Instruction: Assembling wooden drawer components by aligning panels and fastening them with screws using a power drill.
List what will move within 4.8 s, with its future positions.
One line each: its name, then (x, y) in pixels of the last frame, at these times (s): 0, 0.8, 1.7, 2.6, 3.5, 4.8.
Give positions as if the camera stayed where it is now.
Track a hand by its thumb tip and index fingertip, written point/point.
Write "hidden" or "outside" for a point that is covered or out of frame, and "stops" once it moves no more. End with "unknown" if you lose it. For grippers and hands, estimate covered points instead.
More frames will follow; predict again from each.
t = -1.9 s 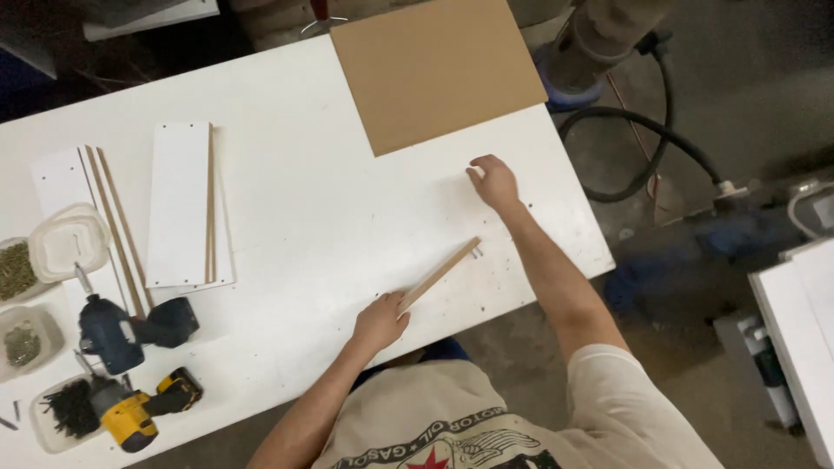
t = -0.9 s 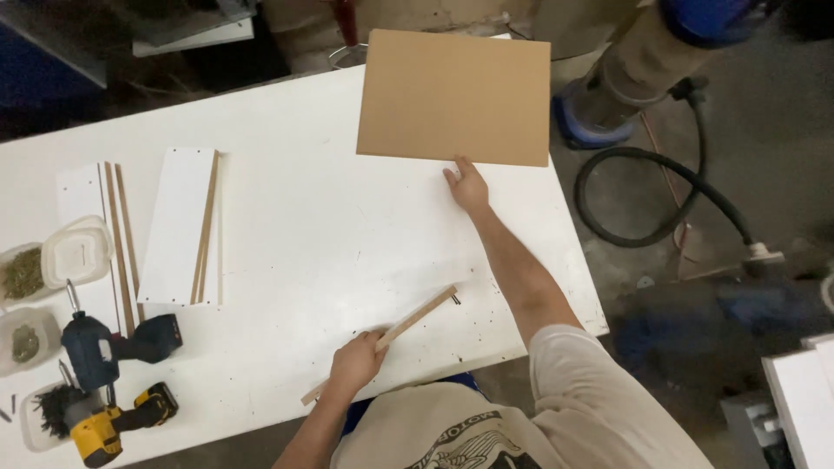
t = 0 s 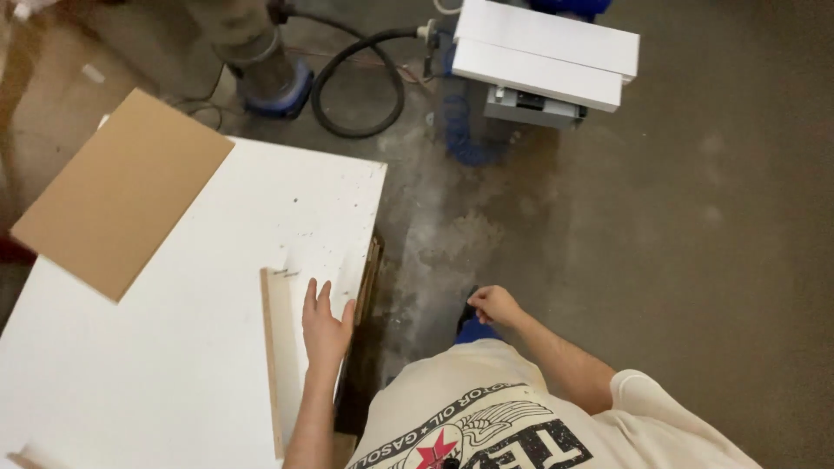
left hand: (351, 302)/(325, 284) (541, 170)/(540, 159) (503, 375)/(507, 368) outside outside outside
right hand: (472, 301)/(471, 304) (595, 193)/(591, 209) (428, 397)/(415, 386) outside outside outside

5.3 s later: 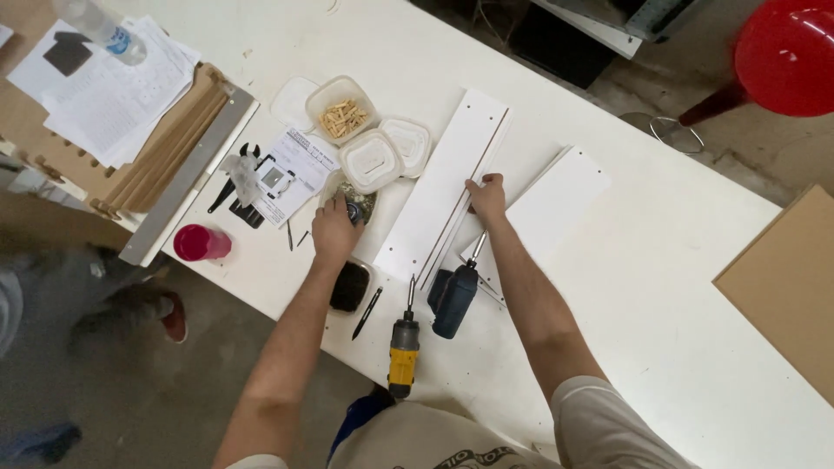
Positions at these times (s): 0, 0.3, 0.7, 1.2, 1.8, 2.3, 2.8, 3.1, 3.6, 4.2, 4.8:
long white grooved panel: (443, 189) (456, 188) (466, 161) outside outside outside outside outside outside outside (757, 358)
left hand: (359, 222)/(340, 195) (386, 242)/(371, 222) (361, 303)/(351, 289) (331, 330)/(327, 311) outside outside outside outside outside outside outside
right hand: (468, 181)/(486, 181) (479, 180)/(482, 186) (487, 148)/(488, 150) (817, 122)/(794, 136) outside outside outside outside outside outside (736, 441)/(748, 423)

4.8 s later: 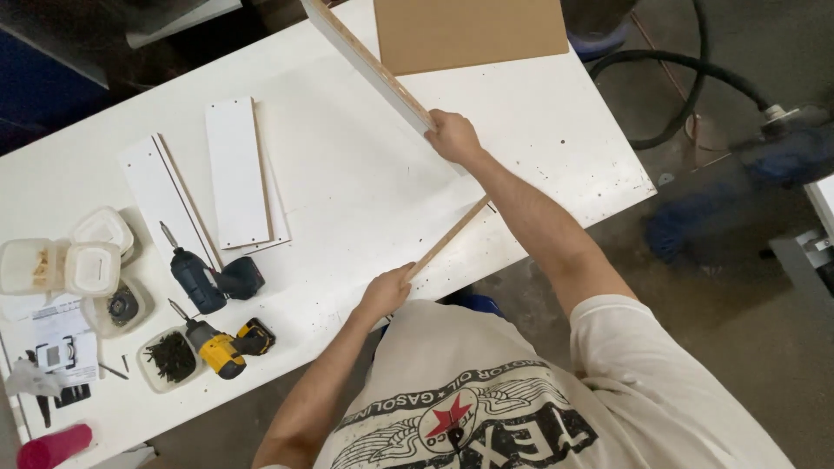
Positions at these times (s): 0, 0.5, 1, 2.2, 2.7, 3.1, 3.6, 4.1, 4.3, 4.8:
short white panel with protruding screws: (440, 245) (443, 249) (436, 252) (391, 292) (391, 292) (418, 289) (462, 239) (455, 244) (446, 246) (432, 248)
long white grooved panel: (380, 81) (403, 114) (405, 120) (411, 123) (411, 123) (411, 123) (411, 123) (411, 123) (411, 123) (403, 116)
yellow and black power drill: (219, 349) (219, 349) (219, 349) (221, 349) (293, 380) (456, 378) (567, 226) (574, 206) (572, 200) (572, 200)
left hand: (407, 286)/(413, 265) (412, 287)/(421, 263) (408, 290)/(412, 267) (204, 325)/(218, 324) (251, 361)/(285, 346) (381, 353)/(382, 325) (471, 253)/(453, 227) (460, 244)/(457, 234) (461, 242)/(456, 228) (465, 186)/(479, 185)
right hand: (430, 135)/(427, 119) (448, 158)/(446, 146) (442, 166)/(450, 144) (309, 381)/(318, 385) (301, 386)/(306, 362) (439, 356)/(443, 348) (549, 227)/(560, 223) (554, 211)/(571, 205) (518, 239)/(535, 237) (428, 242)/(466, 222)

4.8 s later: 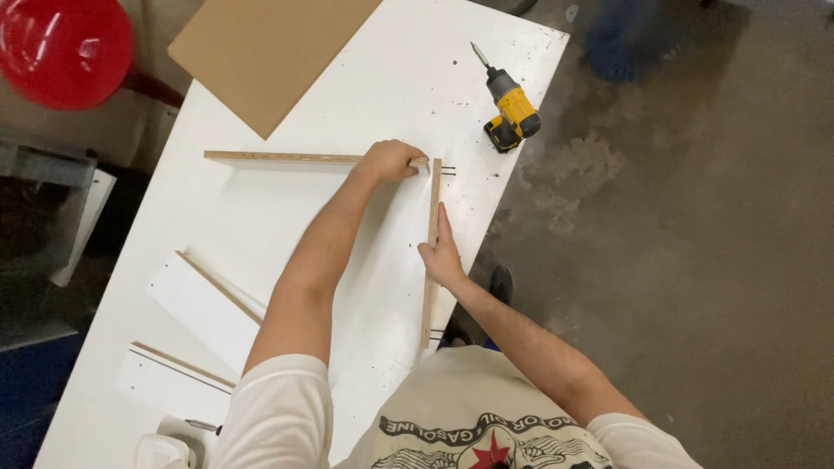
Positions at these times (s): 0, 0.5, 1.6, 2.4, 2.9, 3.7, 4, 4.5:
short white panel with protruding screws: (431, 250) (421, 272) (419, 266) (422, 264) stops
yellow and black power drill: (512, 107) (512, 107) (512, 107) (512, 107) (510, 108) (531, 202) stops
left hand: (415, 172)/(425, 161) (419, 196)/(432, 188) (421, 196)/(429, 189) (438, 195)/(429, 189) stops
right hand: (424, 247)/(440, 203) (414, 272)/(436, 228) (412, 249)/(437, 202) (409, 248)/(439, 203) (491, 113)/(498, 112) (506, 215)/(520, 231) (504, 214)/(518, 229) (503, 212)/(515, 222)

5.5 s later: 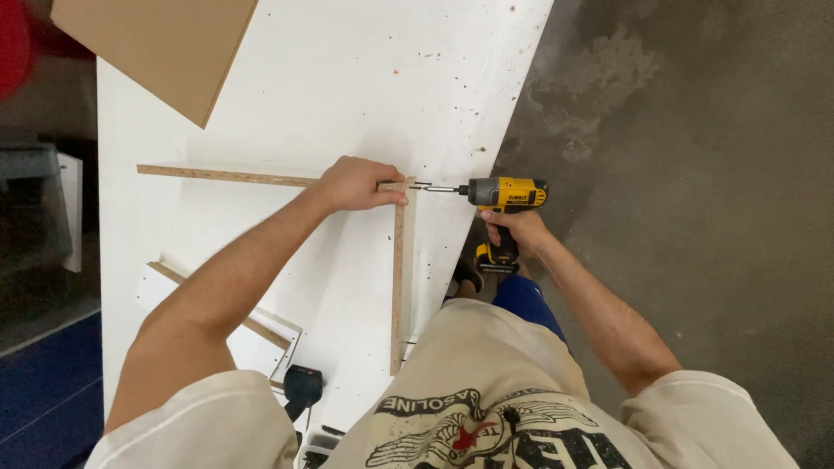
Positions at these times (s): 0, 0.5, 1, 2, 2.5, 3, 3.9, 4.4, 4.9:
left hand: (405, 201)/(397, 186) (388, 201)/(400, 181) (387, 199)/(395, 186) (410, 212)/(403, 185) (409, 211)/(400, 186) (386, 196)/(403, 181) (389, 207)/(398, 196) (395, 210)/(401, 189) (410, 216)/(401, 191)
right hand: (479, 212)/(493, 224) (478, 211)/(493, 225) (477, 212)/(495, 226) (477, 213)/(488, 221) (480, 211)/(492, 219) (479, 206)/(496, 221) (480, 220)/(488, 232) (483, 224)/(492, 244) (478, 223)/(496, 251)

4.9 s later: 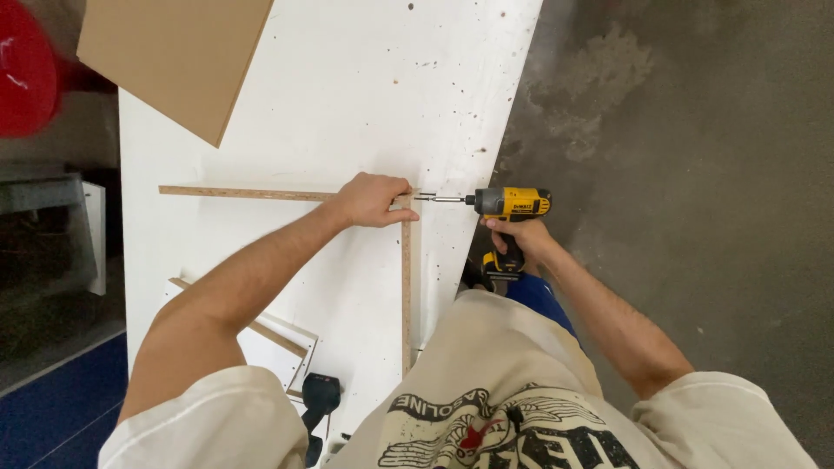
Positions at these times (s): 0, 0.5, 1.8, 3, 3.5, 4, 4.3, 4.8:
yellow and black power drill: (512, 203) (511, 202) (503, 198) (497, 201) (500, 200) (518, 196) (484, 157) (462, 149)
left hand: (416, 218)/(407, 195) (416, 215)/(406, 194) (419, 215)/(403, 199) (406, 216)/(403, 198) (396, 209)/(401, 198) stops
right hand: (482, 220)/(501, 246) (483, 220)/(501, 241) (475, 216)/(496, 240) (467, 217)/(484, 238) (472, 216)/(487, 243) (485, 213)/(500, 235) (464, 174)/(464, 163) (477, 189)/(491, 166)

